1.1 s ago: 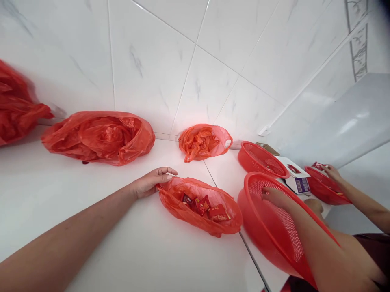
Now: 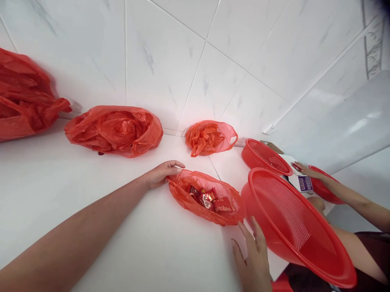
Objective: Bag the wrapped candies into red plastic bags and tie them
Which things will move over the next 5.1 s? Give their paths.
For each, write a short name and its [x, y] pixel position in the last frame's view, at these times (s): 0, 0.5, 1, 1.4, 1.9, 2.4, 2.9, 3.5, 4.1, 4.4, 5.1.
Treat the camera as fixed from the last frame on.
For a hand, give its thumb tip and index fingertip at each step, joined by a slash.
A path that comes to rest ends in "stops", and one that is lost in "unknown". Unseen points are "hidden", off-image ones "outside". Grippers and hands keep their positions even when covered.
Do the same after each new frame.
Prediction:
red plastic bag: [206, 199] [207, 199] [206, 200] [205, 200] [206, 200] [206, 199] [207, 201] [196, 196] [191, 180] [203, 178] [176, 214]
large red plastic colander: [295, 225] [296, 217] stops
red and white wrapped candy: [207, 200] [207, 200] [207, 200] [207, 200] [207, 200] [207, 200] [208, 201] [194, 199] hidden hidden hidden
left hand: [183, 170]/[185, 168] [183, 171]/[185, 168] [183, 170]/[185, 168] [183, 171]/[185, 168] [184, 171]/[185, 168] [184, 171]/[185, 168] [185, 172]/[184, 169] [166, 175]/[163, 166] [147, 143]/[152, 135] [160, 101]/[164, 88] [154, 252]/[173, 202]
right hand: [236, 239]/[240, 221] [247, 224]/[253, 212] [231, 217]/[229, 211] [229, 218]/[228, 210] [229, 218]/[228, 209] [229, 218]/[228, 209] [238, 217]/[235, 208] [219, 197]/[217, 189] [232, 174]/[231, 176] [271, 150]/[267, 155] [198, 222]/[195, 203]

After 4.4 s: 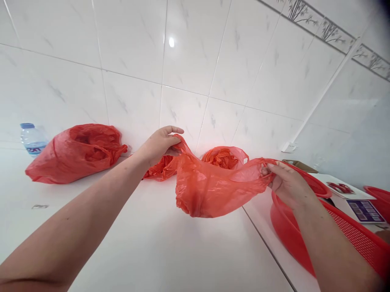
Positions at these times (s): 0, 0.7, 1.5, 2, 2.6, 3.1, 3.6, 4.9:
red plastic bag: [213, 189] [195, 220] [203, 191] [207, 193] [202, 197] [205, 203] [204, 200] [200, 205]
left hand: [182, 141]/[184, 134] [181, 245]/[193, 211] [197, 179]/[206, 179] [198, 184]/[198, 181] [196, 185]/[199, 185] [210, 191]/[208, 191] [203, 182]/[206, 189] [205, 186]/[204, 188]
right hand: [266, 165]/[266, 170] [214, 229]/[211, 214] [211, 182]/[208, 181] [221, 181]/[221, 180] [210, 182]/[205, 179] [204, 185]/[201, 187] [206, 182]/[206, 186] [205, 193]/[204, 189]

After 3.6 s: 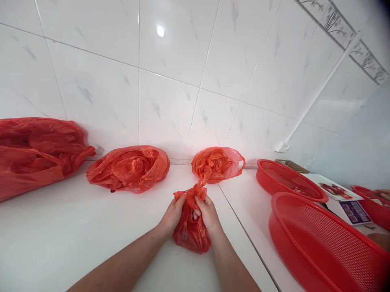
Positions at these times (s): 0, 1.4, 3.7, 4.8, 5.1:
red plastic bag: [192, 225] [183, 224] outside stops
left hand: [191, 197]/[195, 206] [194, 201]/[193, 202] [155, 247]/[162, 225] [189, 217]/[189, 201] [191, 208]/[186, 188]
right hand: [195, 197]/[195, 200] [194, 207]/[193, 202] [202, 189]/[209, 181] unknown

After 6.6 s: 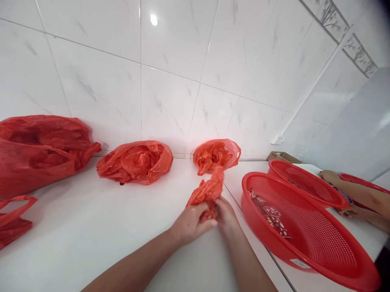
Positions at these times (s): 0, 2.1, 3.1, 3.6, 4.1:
red plastic bag: [206, 193] [194, 213] [202, 216] [207, 221] [206, 220]
left hand: [213, 221]/[207, 217] [185, 209]/[192, 201] [177, 204]/[171, 190] [176, 205]/[176, 197] [175, 202]/[175, 195]
right hand: [211, 198]/[210, 196] [215, 229]/[202, 221] [256, 200]/[250, 196] unknown

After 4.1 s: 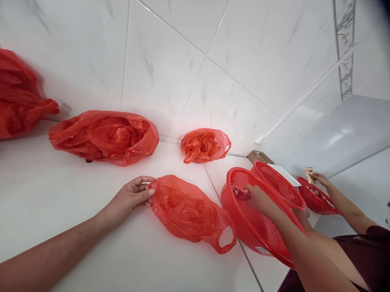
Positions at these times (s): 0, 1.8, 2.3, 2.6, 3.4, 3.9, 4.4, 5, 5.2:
red plastic bag: [188, 211] [186, 198] [177, 202] [180, 201] [207, 184] [185, 211] [175, 210] [197, 192] [188, 197]
small bunch of red wrapped candies: [235, 189] [237, 181] [187, 198] [181, 197] hidden hidden hidden hidden hidden
left hand: [155, 190]/[156, 182] [152, 188]/[155, 179] [151, 190]/[153, 181] [151, 191]/[153, 182] [170, 138]/[165, 129] [141, 189]/[143, 172] [132, 221]/[135, 167] [178, 166]/[179, 167] [177, 172]/[174, 175]

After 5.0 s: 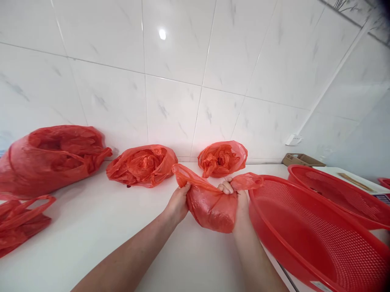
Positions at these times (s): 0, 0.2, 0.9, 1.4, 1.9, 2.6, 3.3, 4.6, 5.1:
red plastic bag: [213, 206] [207, 212] [202, 219] [200, 231] [209, 231] [209, 226] [215, 226] [152, 229] [45, 220]
left hand: [193, 181]/[194, 182] [193, 187]/[191, 190] [191, 188]/[193, 192] [197, 193]/[198, 198] [214, 211]/[205, 185] [201, 186]/[207, 188] [208, 208]/[214, 194] [141, 237]/[158, 225] [27, 224]/outside
right hand: [232, 180]/[231, 182] [219, 181]/[217, 189] [222, 186]/[209, 190] [200, 197]/[197, 194] [206, 194]/[205, 194] [205, 201]/[208, 194] [222, 193]/[216, 189] [215, 201]/[214, 199] [213, 203]/[211, 201]

